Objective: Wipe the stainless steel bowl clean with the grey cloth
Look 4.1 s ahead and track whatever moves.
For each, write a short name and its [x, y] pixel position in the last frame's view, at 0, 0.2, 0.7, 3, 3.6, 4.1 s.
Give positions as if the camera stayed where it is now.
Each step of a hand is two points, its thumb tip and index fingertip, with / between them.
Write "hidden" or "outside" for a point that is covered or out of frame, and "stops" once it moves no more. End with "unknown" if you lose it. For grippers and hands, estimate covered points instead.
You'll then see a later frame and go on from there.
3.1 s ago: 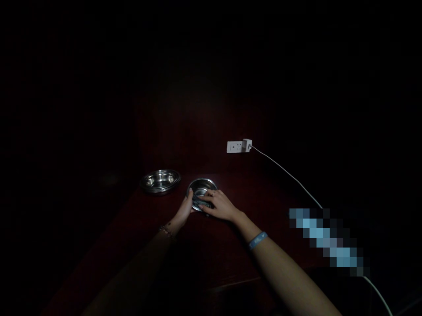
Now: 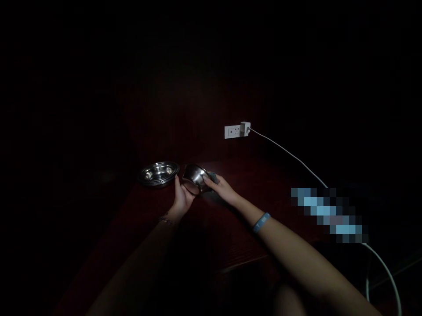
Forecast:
stainless steel bowl: [196, 179] [199, 181] [202, 182] [202, 191] stops
grey cloth: [212, 178] [216, 176] [222, 175] [204, 172] [200, 189] [204, 188]
left hand: [177, 173]/[194, 172] [183, 174]/[192, 173] [186, 175]/[191, 173] [192, 182]/[194, 178] [193, 184]/[195, 182] [193, 184]/[196, 183]
right hand: [202, 177]/[198, 177] [209, 170]/[204, 175] [221, 165]/[216, 167] [208, 182]/[198, 169] [200, 200]/[191, 185] [196, 201]/[188, 186]

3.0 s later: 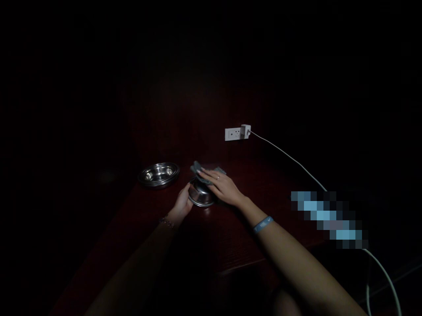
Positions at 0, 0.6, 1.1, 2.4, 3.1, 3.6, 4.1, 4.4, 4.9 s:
stainless steel bowl: [202, 192] [203, 191] [204, 191] [200, 185] [202, 184] [206, 187] [207, 190] [203, 187] [199, 183]
grey cloth: [205, 174] [200, 191] [204, 190] [203, 183] [202, 190] [206, 187] [204, 184] [208, 181] [211, 182]
left hand: [193, 183]/[195, 179] [193, 185]/[196, 183] [193, 185]/[197, 184] [185, 178]/[192, 172] [186, 178]/[194, 179] [190, 178]/[197, 175] [191, 177]/[199, 175] [188, 178]/[196, 173] [183, 178]/[190, 171]
right hand: [208, 183]/[199, 171] [200, 201]/[191, 187] [196, 203]/[188, 187] [202, 190]/[200, 168] [195, 202]/[185, 190] [195, 197]/[189, 185] [201, 185]/[197, 175] [207, 180]/[202, 169] [212, 173]/[206, 164]

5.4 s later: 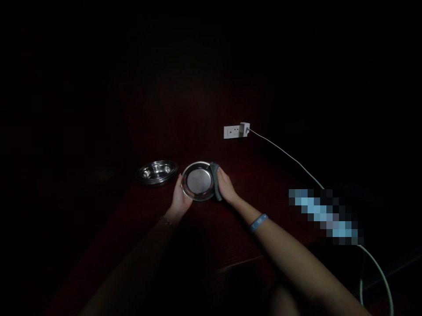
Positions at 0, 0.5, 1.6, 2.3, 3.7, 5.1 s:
stainless steel bowl: [199, 181] [201, 182] [204, 180] [210, 173] [203, 180] [203, 187]
grey cloth: [216, 181] [218, 183] [221, 180] [225, 176] [219, 183] hidden
left hand: [183, 174]/[190, 170] [184, 173]/[191, 170] [186, 174]/[192, 173] [194, 178]/[199, 178] [188, 174]/[194, 175] [189, 173]/[194, 173]
right hand: [216, 166]/[208, 169] [216, 165]/[213, 176] [221, 164]/[212, 170] [223, 163]/[218, 167] [218, 164]/[213, 168] unknown

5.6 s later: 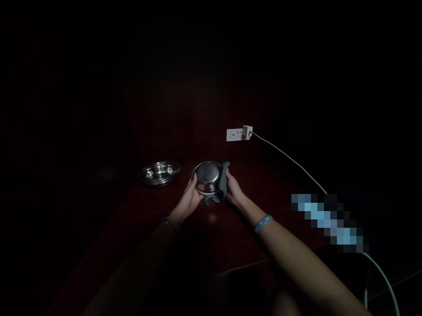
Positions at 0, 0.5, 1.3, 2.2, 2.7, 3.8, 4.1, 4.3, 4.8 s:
stainless steel bowl: [208, 178] [206, 186] [210, 178] [205, 183] [206, 185] [194, 179] stops
grey cloth: [223, 183] [222, 187] [225, 182] [221, 185] [222, 186] [212, 187] [209, 190] stops
left hand: [197, 174]/[203, 171] [198, 175]/[200, 173] [199, 176]/[200, 175] [199, 176]/[199, 173] [201, 178]/[201, 173] [190, 173]/[186, 171] stops
right hand: [223, 165]/[218, 169] [219, 168]/[211, 173] [225, 164]/[216, 170] [218, 167]/[211, 173] [219, 167]/[211, 173] [213, 182]/[207, 175] [209, 189]/[201, 182] stops

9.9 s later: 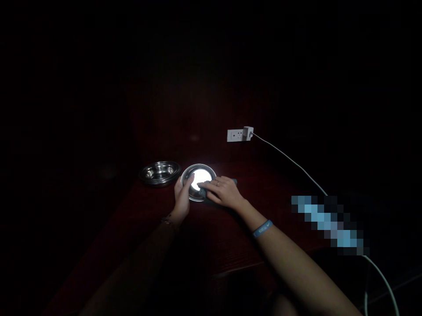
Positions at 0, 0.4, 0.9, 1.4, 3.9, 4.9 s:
stainless steel bowl: [198, 183] [199, 182] [199, 183] [199, 183] [201, 185] [207, 188]
grey cloth: [209, 192] [208, 192] [208, 193] [224, 180] stops
left hand: [194, 174]/[192, 172] [194, 175]/[192, 173] [195, 175]/[193, 172] [192, 174]/[192, 173] [196, 177]/[196, 176] [187, 171]/[200, 175]
right hand: [205, 191]/[199, 184] [205, 191]/[199, 185] [206, 191]/[199, 184] [227, 168]/[222, 162] [214, 171]/[208, 174] [219, 169]/[210, 175]

